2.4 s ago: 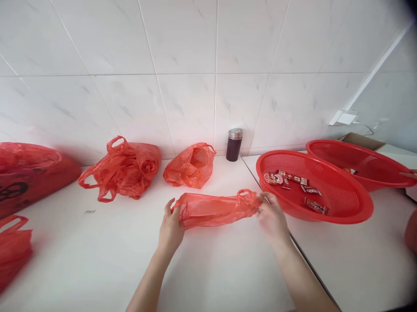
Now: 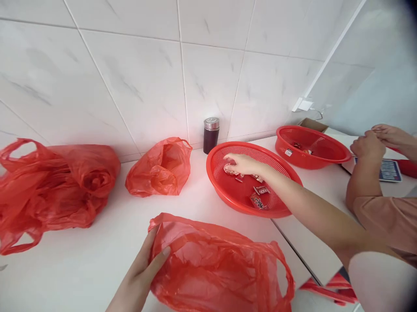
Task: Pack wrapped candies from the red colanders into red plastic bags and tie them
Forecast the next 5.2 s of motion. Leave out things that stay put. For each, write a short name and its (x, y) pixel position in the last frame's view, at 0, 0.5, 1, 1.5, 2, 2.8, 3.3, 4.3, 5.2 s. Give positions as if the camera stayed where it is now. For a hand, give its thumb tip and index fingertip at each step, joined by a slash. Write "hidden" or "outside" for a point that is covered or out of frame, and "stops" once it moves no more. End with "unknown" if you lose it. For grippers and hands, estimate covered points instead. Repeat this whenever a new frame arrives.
red plastic bag: (220, 267) (223, 274) (205, 250) (209, 253) (208, 251) (204, 258) (196, 254) (195, 251) (195, 250)
round pink cartoon candy pack: (231, 168) (231, 164) (198, 242) (199, 236) stops
red and black snack packets: (259, 198) (259, 198) (259, 198) (257, 199) (261, 191) (192, 248) (180, 247) stops
long red candy packet and lollipop: (269, 166) (269, 166) (269, 166) (269, 166) (269, 166) (269, 166) (262, 171) (246, 182) (211, 198)
left hand: (164, 243)/(157, 223) (168, 246)/(160, 225) (171, 242)/(163, 219) (172, 248)/(172, 223) (165, 239)/(163, 217) (170, 244)/(162, 219) (163, 242)/(155, 218) (163, 237)/(151, 215) (162, 237)/(145, 215)
right hand: (224, 172)/(222, 164) (227, 166)/(226, 167) (214, 255)/(187, 246) (257, 203)/(246, 189) (259, 194)/(259, 189) (190, 256)/(188, 240) (220, 186)/(210, 178) (238, 174)/(241, 173) (208, 216)/(203, 208)

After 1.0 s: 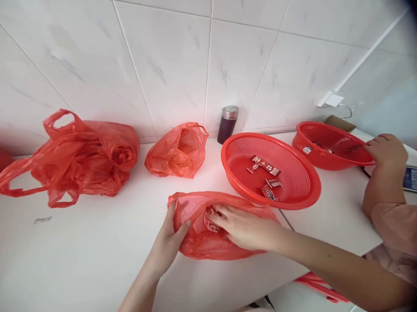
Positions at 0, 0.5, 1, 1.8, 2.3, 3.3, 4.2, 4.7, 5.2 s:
red plastic bag: (218, 227) (224, 229) (223, 228) (218, 233) (212, 228) (210, 226) (210, 225) (209, 225) (208, 230)
round pink cartoon candy pack: (212, 219) (218, 212) (218, 212) (218, 212) (218, 212) (218, 212) (218, 212) (218, 212) hidden
red and black snack packets: (270, 189) (269, 190) (274, 183) (209, 222) (197, 220) stops
long red candy packet and lollipop: (265, 166) (265, 166) (265, 166) (265, 166) (263, 168) (260, 172) (233, 179) (223, 227) (223, 227)
left hand: (189, 215)/(180, 196) (191, 220)/(190, 199) (185, 211)/(181, 193) (189, 216)/(180, 195) (183, 213)/(175, 193) (183, 209)/(171, 191) (182, 210)/(165, 190) (179, 211)/(164, 190) (181, 206)/(167, 188)
right hand: (226, 232)/(202, 221) (270, 194)/(259, 180) (272, 186)/(273, 181) (208, 228)/(206, 214) (239, 171)/(229, 163) (253, 164)/(257, 164) (231, 194)/(224, 188) (240, 193)/(237, 198) (255, 221)/(244, 206)

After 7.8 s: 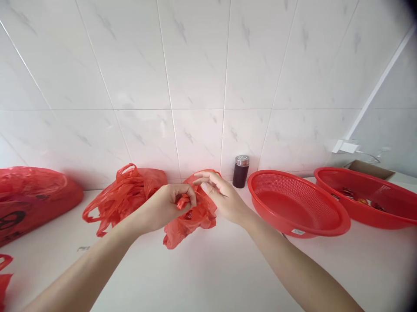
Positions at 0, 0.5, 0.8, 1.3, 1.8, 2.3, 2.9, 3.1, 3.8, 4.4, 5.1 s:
red plastic bag: (189, 218) (194, 265) (199, 240) (200, 232) (213, 253) (223, 260) (219, 260) (220, 263) (218, 269) (217, 265) (217, 261)
left hand: (187, 206)/(192, 210) (196, 209)/(203, 209) (174, 233)/(181, 240) (185, 220)/(188, 215) (190, 233)/(194, 239) (211, 250)/(218, 243) (203, 238)/(206, 235) (207, 241)/(210, 235) (204, 239)/(204, 244) (200, 233)/(198, 236) (192, 232)/(197, 238)
right hand: (204, 187)/(194, 181) (204, 207)/(208, 214) (230, 203)/(234, 212) (207, 224)/(214, 222) (229, 236)/(236, 234) (225, 232)/(229, 230) (229, 242)/(232, 235) (223, 241)/(229, 236) (221, 244)/(229, 239) (229, 248)/(233, 241) (235, 223)/(246, 233)

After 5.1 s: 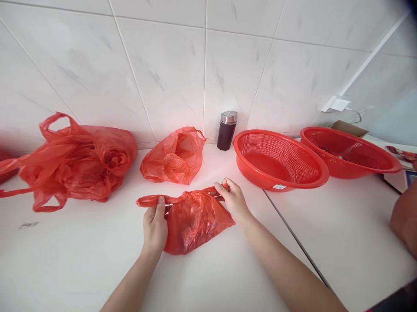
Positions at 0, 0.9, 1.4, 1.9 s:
red plastic bag: (194, 221) (187, 215) (192, 215) (192, 224)
left hand: (164, 196)/(173, 201) (155, 197)/(164, 200) (166, 222)/(180, 215) (182, 211)/(190, 209)
right hand: (216, 183)/(227, 192) (212, 188)/(220, 191) (212, 192)/(214, 191) (225, 188)/(225, 189)

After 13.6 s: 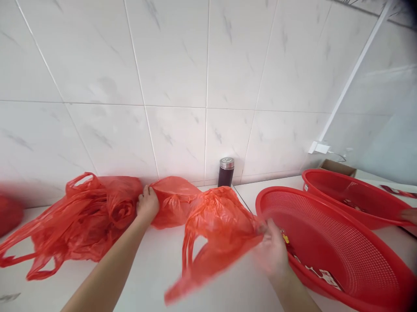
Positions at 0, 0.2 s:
red plastic bag: (218, 234) (222, 257)
right hand: (263, 218)/(253, 230) (244, 225)/(250, 235)

